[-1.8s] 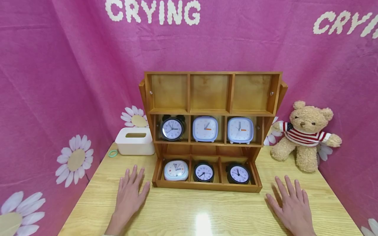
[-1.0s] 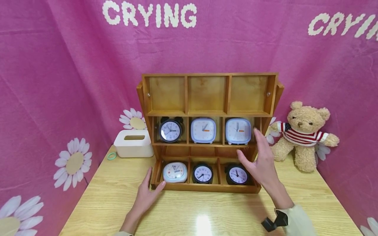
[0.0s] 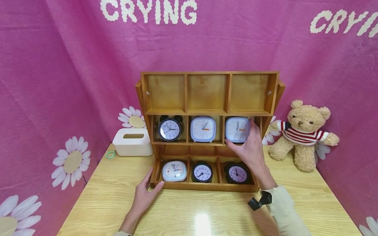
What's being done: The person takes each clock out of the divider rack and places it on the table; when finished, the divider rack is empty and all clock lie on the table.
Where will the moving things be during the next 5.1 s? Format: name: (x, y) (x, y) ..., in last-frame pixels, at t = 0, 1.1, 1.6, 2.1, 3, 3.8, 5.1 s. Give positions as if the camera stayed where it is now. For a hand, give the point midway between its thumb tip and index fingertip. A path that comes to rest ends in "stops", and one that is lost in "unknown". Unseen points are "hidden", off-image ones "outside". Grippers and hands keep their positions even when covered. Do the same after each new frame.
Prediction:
light blue square alarm clock: (237, 130) (241, 131) (251, 139) (269, 156) (275, 166) (269, 166) (267, 164)
right hand: (238, 129) (243, 130) (252, 138) (269, 154) (274, 165) (270, 166) (277, 161)

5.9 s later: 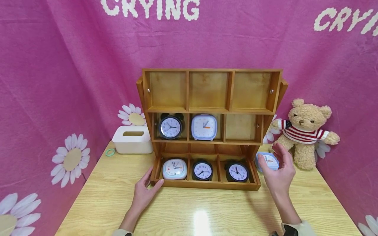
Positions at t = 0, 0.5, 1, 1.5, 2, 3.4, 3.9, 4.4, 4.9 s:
light blue square alarm clock: (204, 127) (204, 127) (204, 127) (204, 127) (204, 127) (204, 127) (206, 130) (218, 136) (239, 147)
right hand: (266, 148) (236, 144) (212, 135) (207, 128) (206, 126) (206, 125) (209, 128) (220, 135) (239, 145)

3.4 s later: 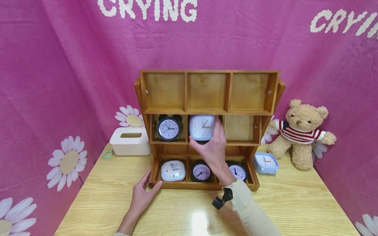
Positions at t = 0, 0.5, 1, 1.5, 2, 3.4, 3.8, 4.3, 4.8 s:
light blue square alarm clock: (202, 128) (205, 131) (217, 137) (237, 148) (262, 156) (295, 171) stops
right hand: (205, 126) (207, 130) (219, 136) (237, 146) (262, 153) (296, 169) (290, 173) (294, 174) (296, 173)

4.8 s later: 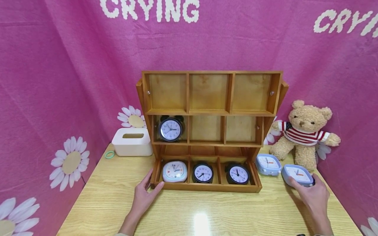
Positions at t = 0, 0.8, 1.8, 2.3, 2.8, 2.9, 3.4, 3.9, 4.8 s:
black twin-bell alarm clock: (171, 129) (171, 129) (171, 129) (171, 129) (171, 129) (171, 129) (170, 129) (170, 129) (176, 137)
right hand: (299, 174) (291, 156) (220, 146) (189, 139) (179, 133) (178, 132) (174, 131) (173, 130) (179, 137)

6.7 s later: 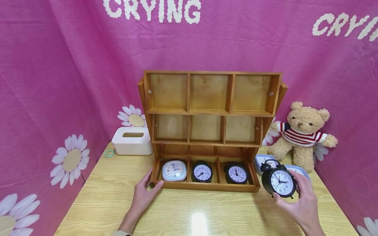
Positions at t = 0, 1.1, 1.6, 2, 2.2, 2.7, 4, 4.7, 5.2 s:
black twin-bell alarm clock: (281, 182) hidden (328, 204) stops

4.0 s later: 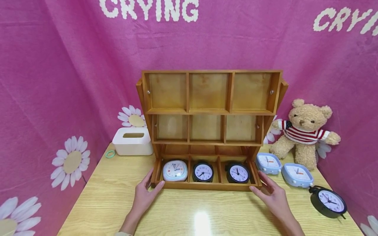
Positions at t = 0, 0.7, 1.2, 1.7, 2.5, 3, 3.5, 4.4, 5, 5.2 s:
left hand: (162, 172) (162, 172) (164, 164) (175, 162) (183, 170) (183, 170) (183, 169) (182, 165) (177, 163) (174, 164)

